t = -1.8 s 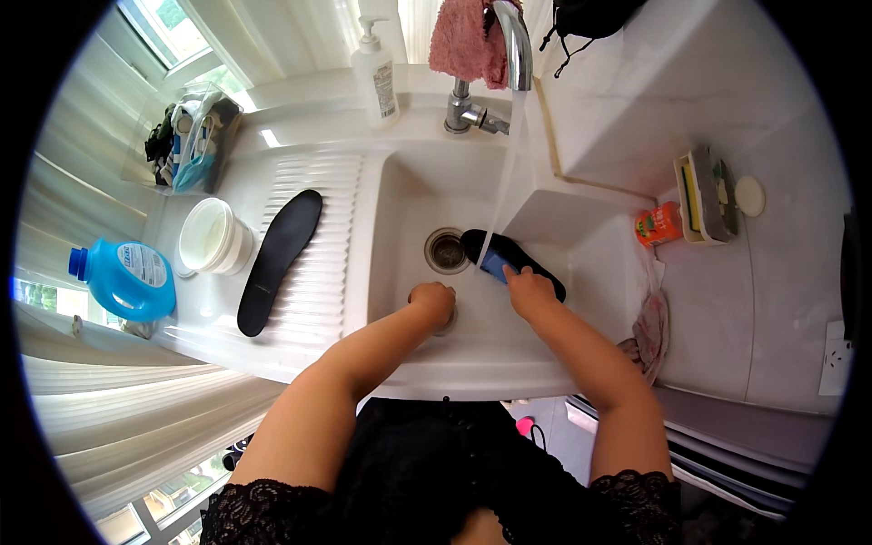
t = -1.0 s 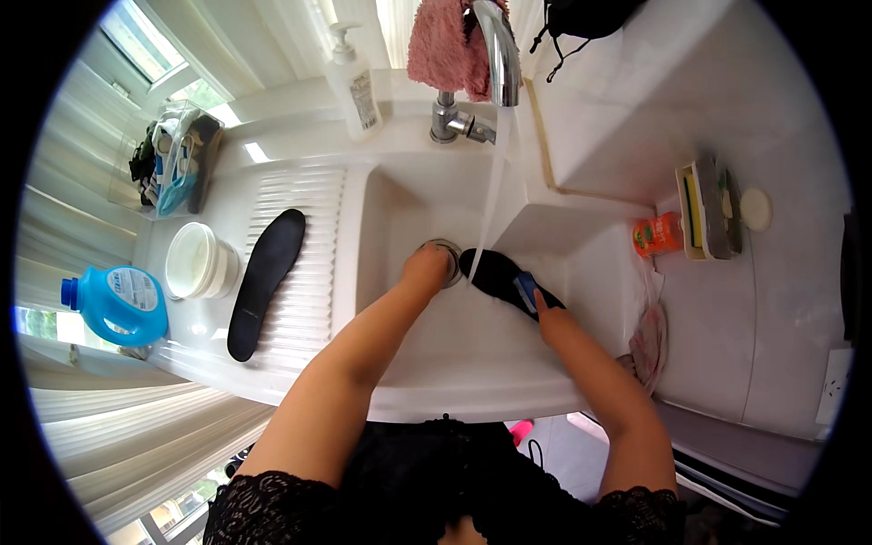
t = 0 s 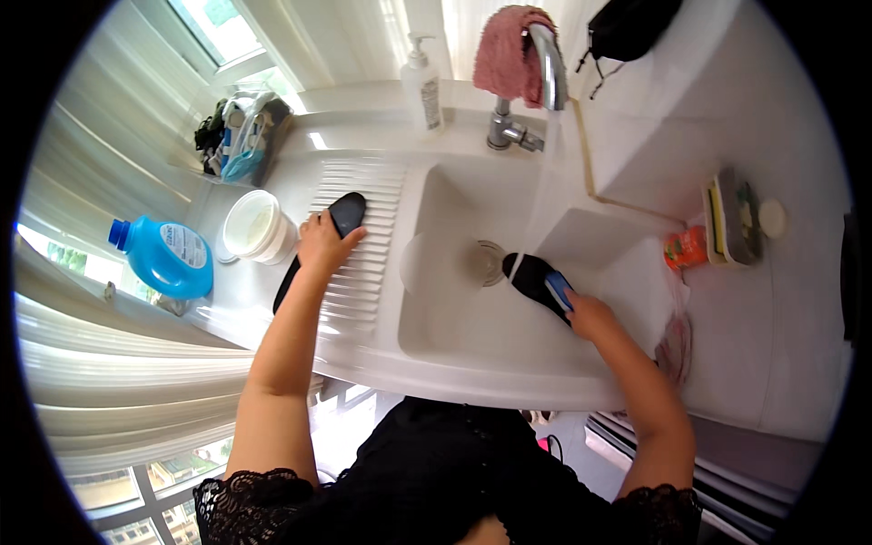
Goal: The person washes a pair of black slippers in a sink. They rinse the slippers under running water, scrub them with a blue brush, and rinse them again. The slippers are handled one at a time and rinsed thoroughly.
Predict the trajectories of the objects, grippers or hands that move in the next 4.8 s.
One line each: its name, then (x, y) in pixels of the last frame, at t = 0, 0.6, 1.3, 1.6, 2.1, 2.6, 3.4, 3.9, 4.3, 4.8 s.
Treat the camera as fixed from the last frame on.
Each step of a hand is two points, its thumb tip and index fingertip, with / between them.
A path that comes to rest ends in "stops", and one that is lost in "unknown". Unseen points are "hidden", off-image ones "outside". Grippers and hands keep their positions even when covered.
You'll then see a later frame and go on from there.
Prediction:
black insole: (316, 249) (468, 289) (484, 294) (485, 292) stops
blue scrub brush: (561, 292) (566, 293) (490, 275) (502, 253) (491, 294) (519, 324) (518, 325) (515, 279) (536, 266) (531, 290)
left hand: (362, 231)/(332, 211) (496, 255)/(474, 235) (469, 342)/(471, 304) (470, 339)/(472, 303) (458, 301)/(459, 298) (478, 308)/(474, 301) (446, 299)/(443, 286) (291, 226)/(290, 211) (272, 226)/(274, 221) (337, 198)/(342, 194)
right hand: (570, 315)/(568, 289) (577, 311)/(566, 293) (501, 301)/(488, 281) (508, 288)/(497, 266) (516, 318)/(492, 305) (552, 207)/(552, 190) (554, 323)/(546, 313) (546, 298)/(550, 293) (562, 299)/(565, 293) (554, 306)/(558, 298)

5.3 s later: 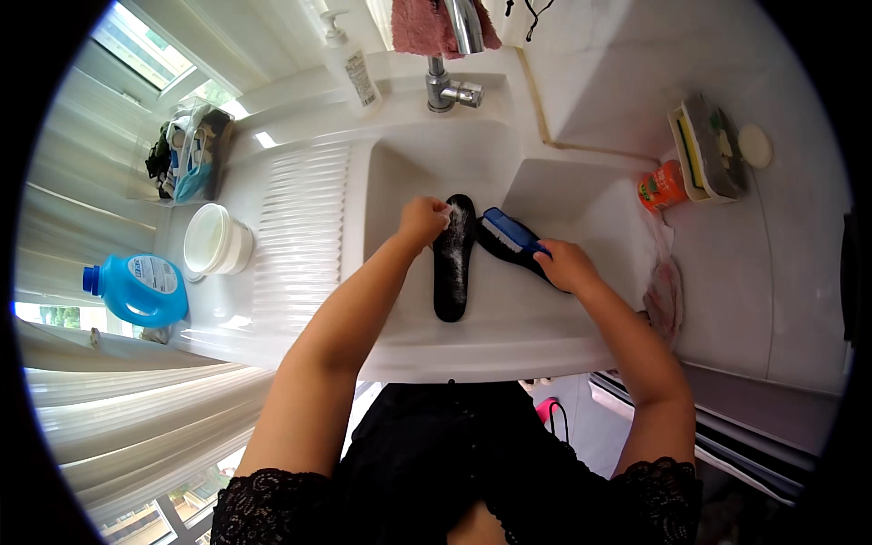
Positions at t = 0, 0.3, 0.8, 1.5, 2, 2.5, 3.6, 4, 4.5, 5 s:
blue scrub brush: (512, 233) (516, 240) (529, 213) (530, 219) (461, 261) (467, 218) (462, 227) (467, 283) (466, 302) (463, 253)
left hand: (448, 221)/(448, 216) (454, 255)/(453, 257) (498, 236)/(498, 233) (502, 311)/(516, 281) (437, 324)/(445, 296) (434, 319)/(447, 295) (433, 322)/(449, 297) (428, 306)/(434, 299) (432, 330)/(439, 331) (425, 329)/(436, 329)
right hand: (538, 256)/(542, 246) (538, 256)/(543, 247) (554, 230)/(555, 234) (557, 242)/(557, 241) (500, 267)/(483, 258) (497, 251)/(478, 234) (499, 258)/(479, 240) (518, 285)/(488, 275) (512, 290)/(482, 285) (506, 276)/(477, 265)

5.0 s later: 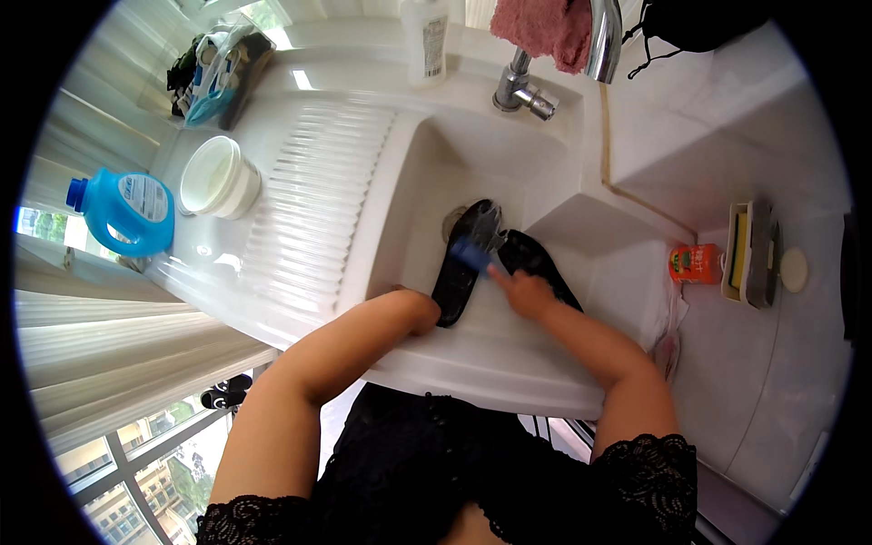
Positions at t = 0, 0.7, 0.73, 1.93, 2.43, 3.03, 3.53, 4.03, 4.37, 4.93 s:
blue scrub brush: (476, 258) (490, 216) (481, 225) (481, 249) (468, 299) (471, 310) (470, 295) (491, 247) (509, 242) (474, 233)
left hand: (415, 324)/(425, 325) (427, 324)/(455, 309) (427, 324)/(455, 310) (421, 324)/(451, 308) (419, 307)/(425, 298) (430, 307)/(432, 299) (456, 261)/(465, 262) (460, 239)/(460, 207) (475, 243)/(466, 210) (449, 316)/(451, 285)
right hand: (511, 293)/(486, 274) (503, 261)/(495, 236) (497, 269)/(488, 245) (514, 286)/(497, 261) (513, 315)/(486, 304) (514, 324)/(492, 314) (516, 314)/(496, 298) (512, 279)/(506, 261) (526, 274)/(524, 257) (497, 273)/(484, 251)

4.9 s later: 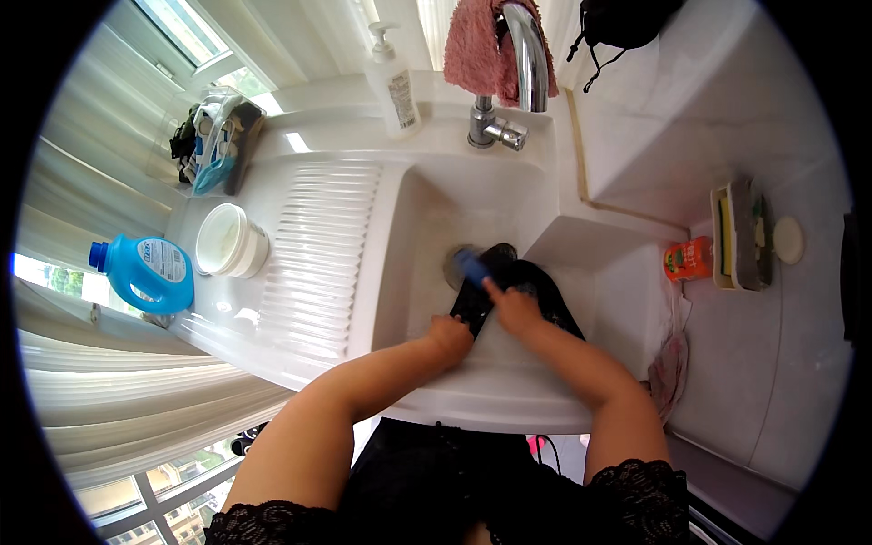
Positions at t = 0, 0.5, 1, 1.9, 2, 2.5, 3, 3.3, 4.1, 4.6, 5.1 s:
black insole: (476, 296) (479, 299) (464, 267) (457, 277) (454, 280) (455, 277) (454, 278) (451, 279) (455, 276) (448, 270) (438, 292)
blue scrub brush: (474, 268) (484, 262) (471, 263) (453, 295) (467, 264) (479, 235) (483, 236) (464, 274) (466, 319) (508, 286) (448, 298)
left hand: (460, 350)/(459, 320) (464, 329)/(449, 317) (453, 325)/(453, 317) (429, 363)/(438, 343) (426, 363)/(436, 344) (428, 352)/(440, 338) (419, 361)/(439, 340) (424, 353)/(439, 340) (436, 312)/(441, 298) (467, 330)/(442, 295) (438, 325)/(437, 322)
right hand: (501, 303)/(485, 284) (508, 291)/(497, 273) (499, 296)/(482, 272) (492, 313)/(470, 294) (502, 288)/(483, 265) (503, 272)/(488, 247) (502, 272)/(491, 246) (502, 302)/(480, 279) (508, 334)/(478, 319) (538, 310)/(524, 292) (487, 316)/(466, 298)

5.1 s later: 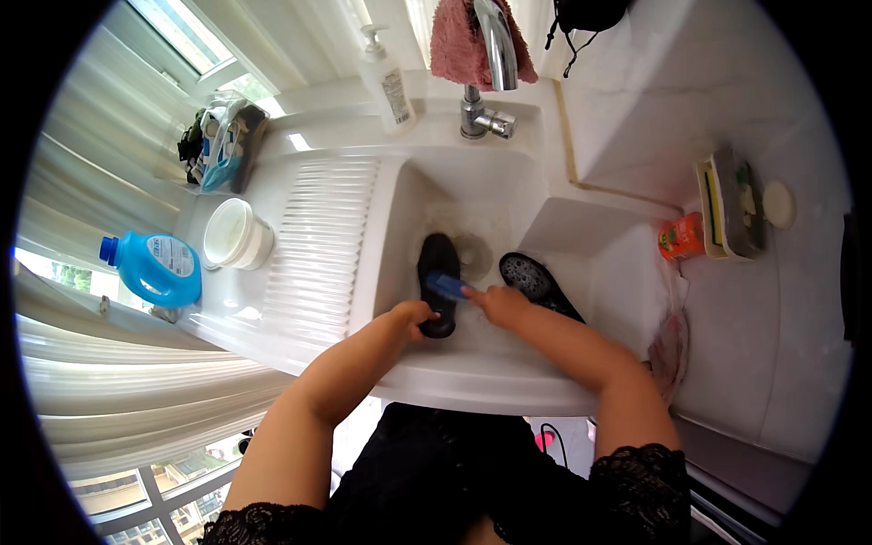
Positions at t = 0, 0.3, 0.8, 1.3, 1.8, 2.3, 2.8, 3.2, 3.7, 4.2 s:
black insole: (439, 283) (436, 288) (441, 285) (448, 281) (441, 252) (443, 249) (452, 239) (459, 277) stops
blue scrub brush: (448, 287) (438, 303) (452, 258) (466, 231) (445, 292) (461, 292) (508, 260) (470, 270) (494, 247) (489, 249)
left hand: (439, 315)/(439, 313) (436, 317)/(431, 314) (435, 314)/(432, 310) (440, 302)/(441, 300) (432, 282)/(441, 277) (433, 275)/(442, 271) (442, 291)/(443, 274) (434, 334)/(441, 315) (443, 327)/(446, 312) (432, 337)/(444, 314)
right hand: (486, 305)/(466, 287) (482, 319)/(452, 306) (492, 281)/(469, 261) (485, 258)/(475, 238) (477, 326)/(463, 301) (508, 326)/(490, 301) (534, 296)/(521, 273) (501, 297)/(486, 279) (517, 284)/(502, 258) (516, 277)/(505, 253)

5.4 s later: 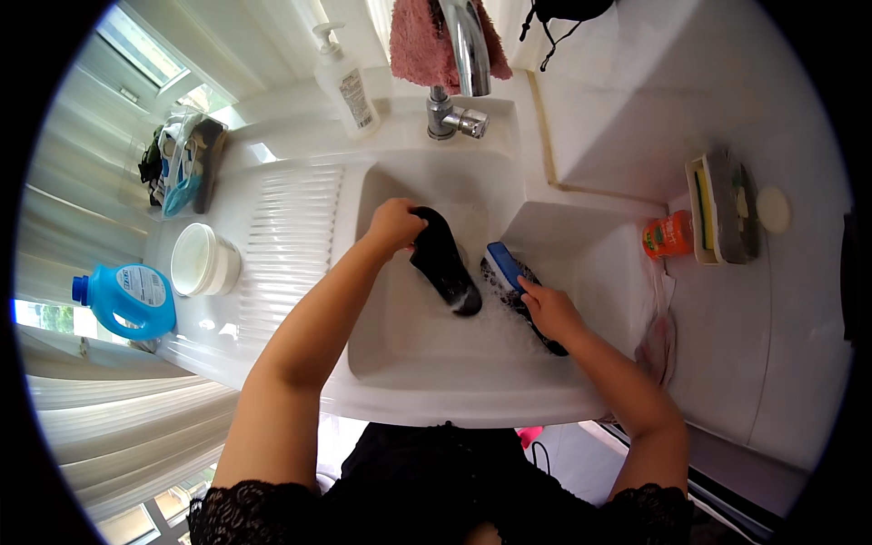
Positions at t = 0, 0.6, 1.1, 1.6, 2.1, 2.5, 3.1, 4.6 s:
black insole: (523, 302) (523, 302) (523, 302) (523, 302) (523, 302) (523, 302) (523, 302) (453, 296)
black insole: (441, 262) (435, 286) (437, 288) (439, 288) (439, 287) (440, 286) (440, 286) (365, 246)
blue scrub brush: (510, 268) (432, 312) (434, 304) (447, 278) (453, 271) (441, 295) (480, 254) (419, 274)
left hand: (423, 224)/(420, 221) (429, 355)/(425, 326) (407, 350)/(424, 325) (410, 350)/(426, 325) (407, 353)/(425, 326) (413, 349)/(424, 325) (424, 335)/(414, 326) (346, 231)/(345, 224)
right hand: (525, 296)/(521, 277) (466, 334)/(450, 318) (475, 326)/(447, 310) (489, 304)/(465, 283) (493, 299)/(471, 279) (487, 315)/(458, 298) (510, 287)/(490, 266) (456, 278)/(451, 271)

